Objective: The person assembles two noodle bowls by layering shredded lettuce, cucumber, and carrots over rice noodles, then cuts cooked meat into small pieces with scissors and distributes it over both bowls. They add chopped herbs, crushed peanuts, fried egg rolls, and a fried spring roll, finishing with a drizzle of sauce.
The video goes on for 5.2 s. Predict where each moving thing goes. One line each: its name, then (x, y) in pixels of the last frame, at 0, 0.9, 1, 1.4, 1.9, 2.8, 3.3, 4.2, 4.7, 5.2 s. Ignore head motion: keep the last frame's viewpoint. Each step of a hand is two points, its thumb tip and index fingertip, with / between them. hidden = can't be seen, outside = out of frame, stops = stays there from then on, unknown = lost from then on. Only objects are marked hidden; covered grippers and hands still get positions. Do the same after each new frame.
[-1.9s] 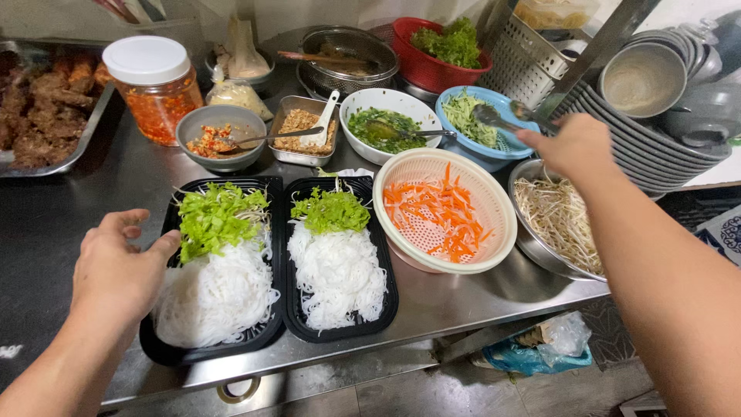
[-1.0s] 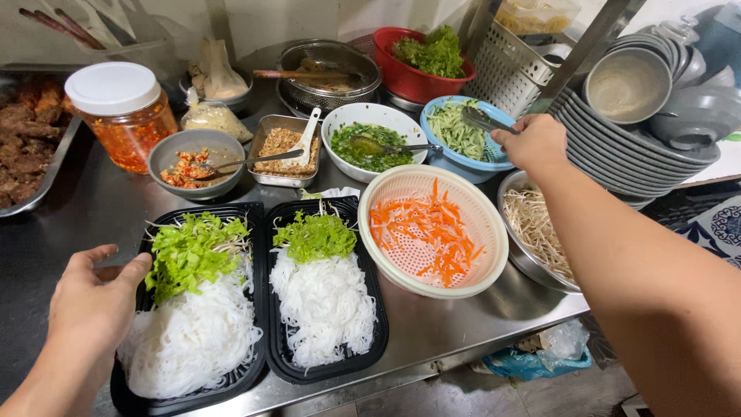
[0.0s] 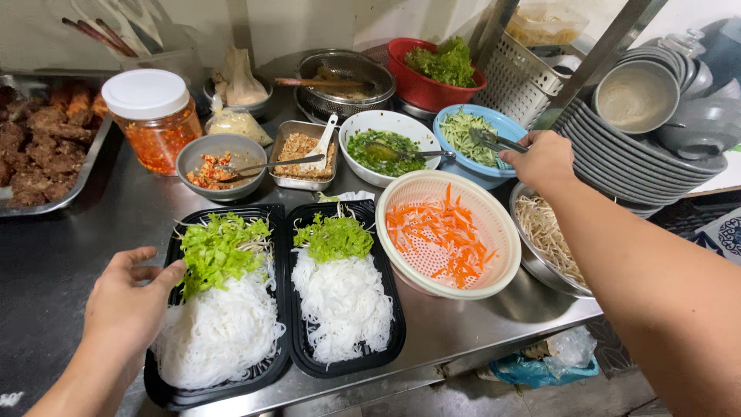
short metal tongs: (500, 142) (508, 112) (487, 116) (378, 223) (380, 225) (511, 152) (508, 143) (497, 129) (499, 114) (277, 232)
bunch of shredded cucumber: (475, 139) (475, 96) (444, 104) (338, 232) stops
bunch of shredded cucumber: hidden hidden hidden hidden hidden hidden hidden (472, 125) (464, 112) (237, 239)
left hand: (179, 267)/(147, 255) (186, 266)/(156, 252) (185, 265)/(157, 252) (190, 265)/(159, 249) (180, 265)/(147, 249) (176, 265)/(146, 255) (171, 265)/(140, 255) (181, 259)/(156, 249) (190, 255)/(169, 245) (187, 254)/(178, 242)
right hand: (500, 157)/(522, 148) (525, 127)/(527, 134) (519, 141)/(522, 148) (395, 240)/(405, 214) (398, 239)/(405, 215) (517, 167)/(548, 156) (517, 154)/(536, 152) (508, 137)/(516, 145) (520, 126)/(523, 138) (285, 244)/(298, 214)

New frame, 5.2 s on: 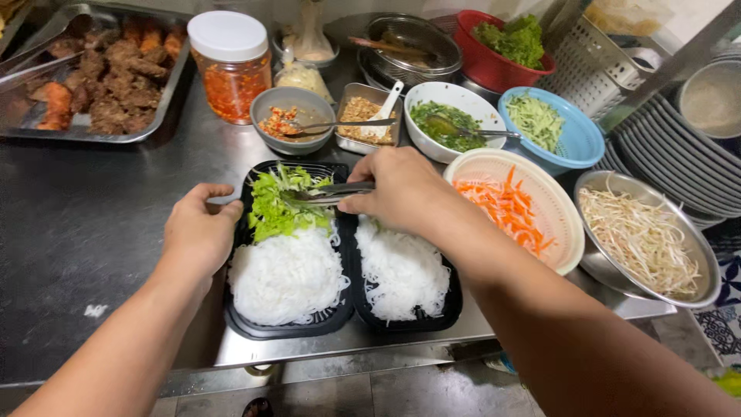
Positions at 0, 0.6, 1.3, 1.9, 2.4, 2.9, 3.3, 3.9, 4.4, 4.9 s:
short metal tongs: (331, 193) (364, 182) (370, 159) (572, 132) (559, 135) (574, 98) (358, 202) (364, 181) (568, 235) (544, 224)
bunch of shredded cucumber: hidden hidden hidden hidden (529, 129) (531, 70) (312, 200) (309, 192) (309, 192) hidden
left hand: (237, 205)/(228, 192) (249, 207)/(240, 195) (243, 203)/(238, 193) (224, 207)/(221, 196) (222, 208)/(217, 197) (224, 206)/(225, 198) (233, 202)/(232, 194) (233, 201)/(234, 194) (230, 206)/(232, 203) (227, 207)/(225, 202)
right hand: (339, 207)/(353, 179) (374, 202)/(391, 180) (392, 182)/(399, 168) (584, 146)/(597, 154) (572, 143)/(583, 151) (606, 124)/(603, 128) (374, 217)/(387, 205) (374, 203)/(390, 181) (575, 253)/(597, 244) (560, 246)/(574, 236)

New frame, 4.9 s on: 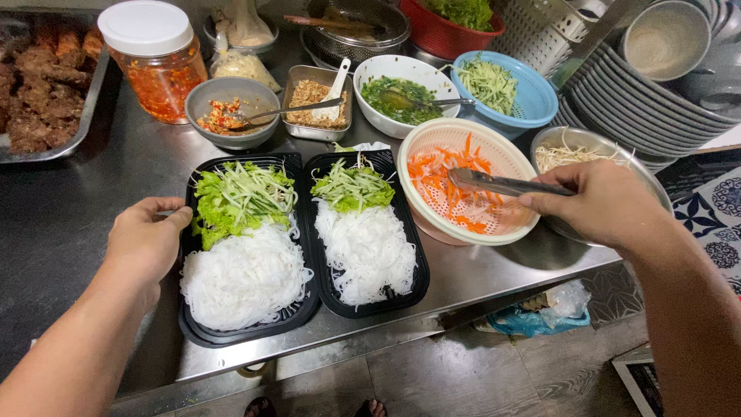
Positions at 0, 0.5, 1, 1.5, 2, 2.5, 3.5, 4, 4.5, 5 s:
short metal tongs: (509, 185) (486, 188) (469, 152) (427, 163) (494, 151) (472, 179) (325, 160) (333, 188) (328, 163) (355, 145)
bunch of shredded carrot: hidden (443, 183) (398, 139) (364, 180) stops
bunch of shredded carrot: hidden hidden hidden hidden hidden (430, 175) (253, 177) stops
left hand: (188, 211)/(186, 206) (191, 211)/(186, 208) (190, 209)/(192, 209) (189, 211)/(188, 208) (190, 208)/(190, 205) (194, 207)/(191, 205) (176, 210)/(176, 209) (190, 206)/(192, 206) (195, 208)/(197, 208) (196, 230)/(191, 221)
right hand: (526, 205)/(539, 194) (502, 209)/(509, 188) (511, 181)/(515, 172) (438, 190)/(454, 164) (521, 174)/(532, 153) (494, 199)/(500, 179) (346, 189)/(357, 155) (351, 207)/(359, 180) (349, 193)/(354, 164) (380, 173)/(383, 154)

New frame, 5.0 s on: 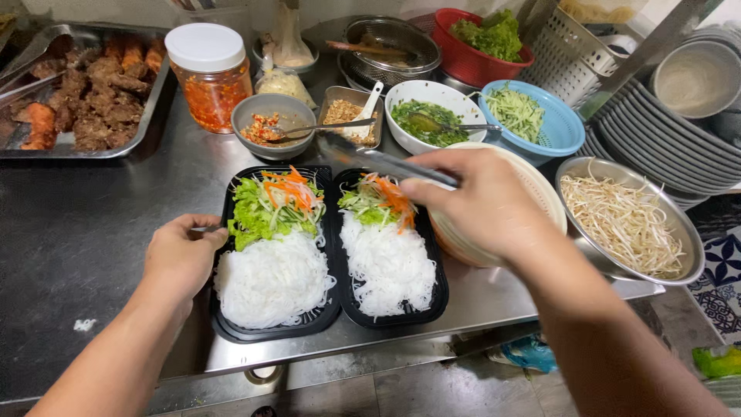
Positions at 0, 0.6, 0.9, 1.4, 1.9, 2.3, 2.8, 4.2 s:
short metal tongs: (382, 162) (298, 207) (386, 173) (523, 171) (541, 133) (541, 127) (412, 129) (546, 198)
bunch of shredded cucumber: hidden hidden hidden hidden hidden (513, 122) (353, 120) hidden
left hand: (223, 233)/(219, 225) (229, 223)/(215, 216) (219, 232)/(218, 227) (209, 226)/(204, 219) (215, 227)/(202, 224) (213, 226)/(203, 221) (220, 219)/(211, 217) (226, 219)/(220, 216)
right hand: (405, 191)/(408, 173) (315, 229)/(319, 206) (407, 196)/(402, 191) (548, 197)/(546, 194) (548, 151)/(567, 137) (559, 138)/(563, 137) (446, 150)/(441, 141) (579, 217)/(593, 202)

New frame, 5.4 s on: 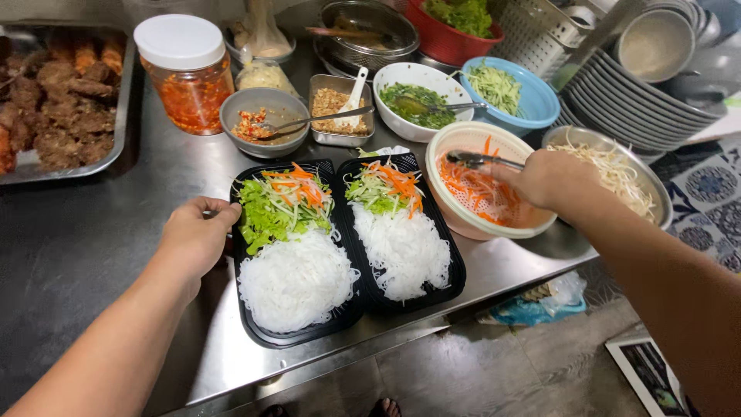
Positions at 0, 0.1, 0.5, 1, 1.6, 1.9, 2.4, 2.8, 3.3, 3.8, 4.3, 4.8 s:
short metal tongs: (486, 161) (492, 160) (502, 173) stops
black tray of noodles and lettuce: (295, 251) (295, 251) (298, 250) (230, 268) (124, 272) stops
black tray of noodles and lettuce: (399, 232) (399, 232) (399, 232) (346, 241) (242, 244) stops
long metal tongs: outside outside outside outside outside outside (58, 120) (38, 110) (36, 105) (7, 86) outside outside
white-handled kitchen scissors: hidden hidden hidden hidden hidden outside outside outside outside outside (152, 134) (260, 202)
left hand: (239, 207)/(235, 214) (242, 205)/(238, 215) (246, 231)/(248, 231) (172, 264)/(169, 247) outside outside (41, 153)/(33, 138) (59, 172)/(38, 162) (42, 150)/(29, 145) (32, 143)/outside outside (17, 164)/(15, 194)
right hand: (490, 173)/(532, 181) (491, 172)/(535, 177) (497, 266)/(503, 266) (408, 254)/(401, 249) (338, 233)/(323, 218) (299, 118)/(292, 109) outside outside outside outside (163, 152)/(172, 153) (247, 253)/(255, 235)

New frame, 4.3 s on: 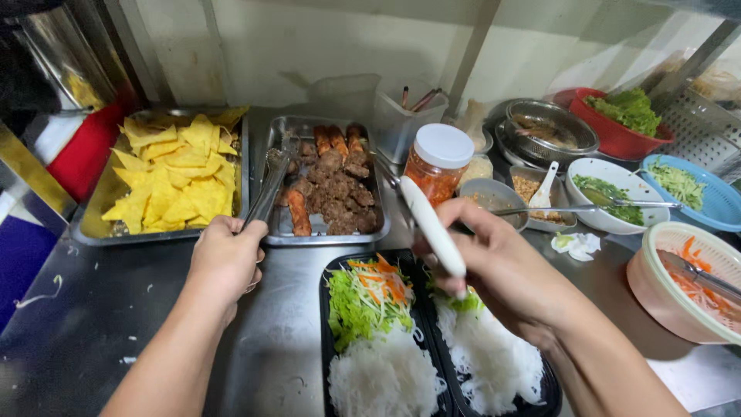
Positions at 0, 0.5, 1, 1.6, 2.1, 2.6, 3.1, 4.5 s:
long metal tongs: (266, 191) (300, 216) (306, 208) (306, 357) outside outside outside outside
white-handled kitchen scissors: (423, 220) (487, 282) (455, 276) (495, 366) (472, 368) (455, 357) (443, 391) (444, 389)
piece of grilled meat: hidden hidden (323, 161) (376, 265) (395, 302) (390, 299) (395, 321) (390, 310)
left hand: (265, 221)/(255, 234) (277, 222)/(269, 244) (275, 219)/(258, 215) (254, 375)/(251, 338) (256, 403)/(260, 364) outside/(256, 411) outside (303, 416)/outside
right hand: (438, 237)/(432, 236) (482, 328)/(470, 309) (453, 316)/(442, 286) (537, 397)/(489, 387) (514, 347)/(455, 367) (462, 340)/(445, 363) (442, 373)/(429, 396) (464, 366)/(426, 392)

